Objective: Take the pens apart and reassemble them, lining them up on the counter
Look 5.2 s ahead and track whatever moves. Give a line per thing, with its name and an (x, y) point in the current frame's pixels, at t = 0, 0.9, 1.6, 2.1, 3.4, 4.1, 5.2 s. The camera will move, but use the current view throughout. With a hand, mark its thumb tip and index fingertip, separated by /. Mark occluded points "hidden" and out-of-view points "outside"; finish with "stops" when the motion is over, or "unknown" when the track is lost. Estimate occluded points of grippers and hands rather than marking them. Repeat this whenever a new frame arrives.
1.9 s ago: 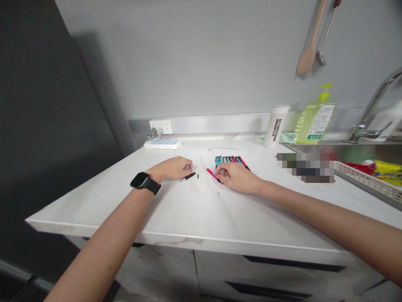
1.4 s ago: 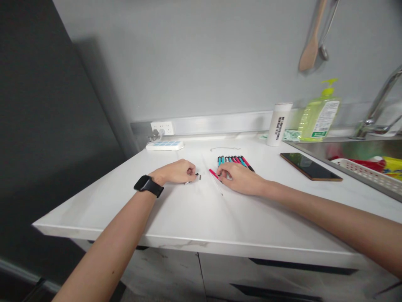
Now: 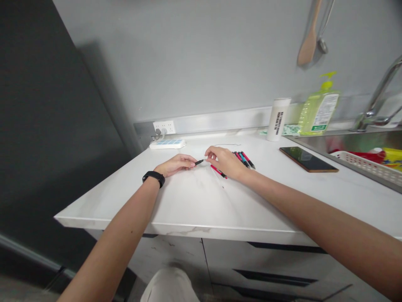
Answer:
red pen barrel: (218, 171) (218, 171) (211, 166) (212, 169) (214, 159) (214, 158) (218, 171)
black pen grip with silver tip: (198, 163) (198, 161) (192, 171) hidden (192, 170) stops
left hand: (195, 166)/(198, 164) (197, 167)/(200, 164) (197, 169)/(198, 166) (204, 168)/(209, 169) (204, 160)/(204, 160) (205, 163)/(207, 160) (204, 158)/(204, 159)
right hand: (208, 159)/(206, 157) (209, 158)/(204, 156) (214, 166)/(211, 165) (215, 165)/(210, 163) (218, 161)/(216, 162) (214, 157)/(210, 155) (208, 158)/(208, 166)

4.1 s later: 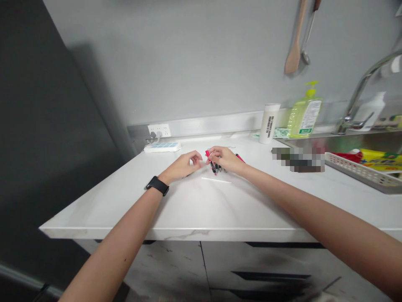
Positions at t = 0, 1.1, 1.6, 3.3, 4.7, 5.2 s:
red pen barrel: (210, 161) (215, 174) stops
white ink refill: (204, 164) (203, 161) (210, 154) (198, 159) (195, 160) (195, 162)
left hand: (202, 165)/(204, 163) (201, 161)/(201, 162) (194, 172)/(194, 170) (197, 173)/(197, 169) (197, 174)/(194, 173) (197, 175)/(193, 174)
right hand: (210, 160)/(207, 158) (205, 161)/(205, 169) (209, 152)/(210, 154) (212, 163)/(206, 150) unknown

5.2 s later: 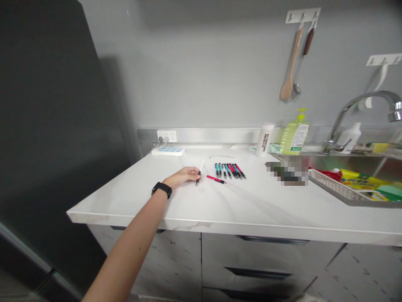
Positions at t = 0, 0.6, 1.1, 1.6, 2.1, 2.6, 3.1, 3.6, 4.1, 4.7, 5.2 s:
red pen barrel: (216, 180) (216, 180) (213, 178) (221, 163) (217, 167) (220, 162) (223, 161) (224, 161) (221, 162) (217, 171) (214, 167)
black pen grip with silver tip: (198, 178) (198, 177) (197, 173) (197, 172) (202, 172) (208, 172) (211, 173) (210, 172) (207, 168) (205, 169) (203, 166)
left hand: (202, 178)/(198, 177) (202, 177)/(200, 177) (201, 174)/(201, 173) (199, 175)/(199, 172) (203, 174)/(203, 173) (207, 177)/(207, 173) (211, 178)/(210, 178) (209, 177)/(210, 176) (205, 173)/(205, 171) (202, 169)/(201, 168) (200, 167)/(199, 166)

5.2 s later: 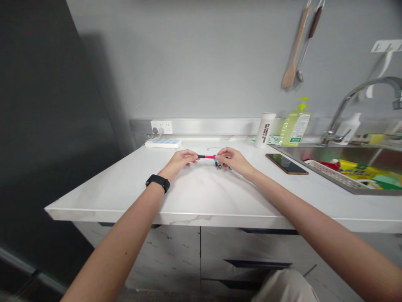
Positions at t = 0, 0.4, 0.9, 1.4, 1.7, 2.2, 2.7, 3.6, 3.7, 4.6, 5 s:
red pen barrel: (214, 157) (213, 158) (213, 159) (212, 156) (216, 152) (218, 153) (225, 158) (219, 166) (229, 165) (224, 158) (219, 163)
black pen grip with silver tip: (201, 156) (200, 157) (200, 157) (200, 156) (201, 155) (202, 155) (230, 172) (210, 170) (229, 170) (216, 158) (205, 166)
left hand: (198, 157)/(197, 157) (198, 156)/(197, 157) (198, 156)/(197, 158) (199, 157)/(198, 157) (199, 156)/(198, 159) (197, 156)/(197, 158) (185, 165)/(185, 171) stops
right hand: (214, 159)/(219, 156) (214, 159)/(219, 159) (215, 155)/(219, 162) (216, 157)/(217, 158) (216, 156)/(219, 154) (217, 154)/(219, 152) (222, 154)/(222, 149) (222, 161)/(224, 161) (223, 161)/(224, 161) (227, 157)/(227, 153) (226, 159)/(225, 154)

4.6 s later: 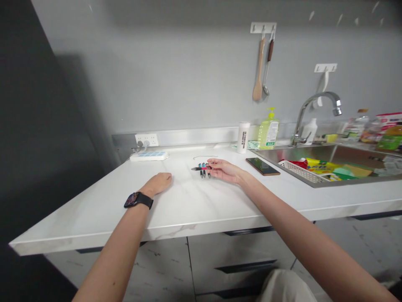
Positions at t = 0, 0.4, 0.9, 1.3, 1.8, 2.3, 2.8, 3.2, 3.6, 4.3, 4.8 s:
red pen barrel: (206, 168) (201, 173) (205, 165) (206, 166) (208, 172) (206, 178) (195, 169) (198, 169) (198, 169) (198, 169) (194, 169)
black pen grip with silver tip: (197, 169) (187, 177) (192, 163) (193, 165) (201, 181) (205, 190) (196, 176) (199, 175) (199, 175) (199, 175) (195, 176)
left hand: (171, 177)/(171, 184) (170, 177)/(171, 184) (171, 177)/(170, 184) (171, 177)/(170, 184) (171, 177)/(171, 183) (171, 177)/(171, 183) (171, 178)/(171, 185) (171, 178)/(170, 185) (186, 174)/(192, 168) (189, 172)/(196, 169) (190, 172)/(194, 171)
right hand: (209, 166)/(209, 162) (208, 168)/(208, 164) (213, 171)/(213, 161) (212, 173)/(215, 165) (212, 164)/(214, 161) (204, 166)/(204, 165) (192, 163)/(194, 163) (219, 160)/(218, 158) (223, 168)/(222, 166) stops

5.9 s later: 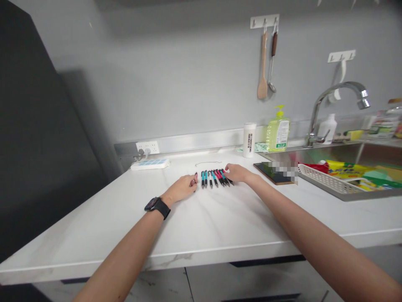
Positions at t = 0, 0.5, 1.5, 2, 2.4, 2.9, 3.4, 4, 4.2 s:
red pen barrel: (195, 179) (197, 178) (197, 178) (197, 178) (196, 179) (197, 178) (196, 177) (196, 176) (166, 173)
black pen grip with silver tip: (194, 190) (195, 188) (196, 185) (197, 185) (198, 185) (197, 184) (194, 183) (191, 181) (160, 177)
left hand: (195, 186)/(198, 186) (196, 183)/(195, 183) (199, 189)/(193, 190) (200, 189)/(194, 190) (199, 190)/(194, 190) (199, 190)/(194, 190) (200, 180)/(197, 183) (190, 182)/(190, 185) (158, 179)/(159, 183)
right hand: (225, 174)/(226, 171) (227, 170)/(225, 171) (226, 172)/(225, 172) (226, 173)/(225, 173) (221, 166)/(223, 173) (224, 160)/(226, 165) (220, 162)/(219, 166) stops

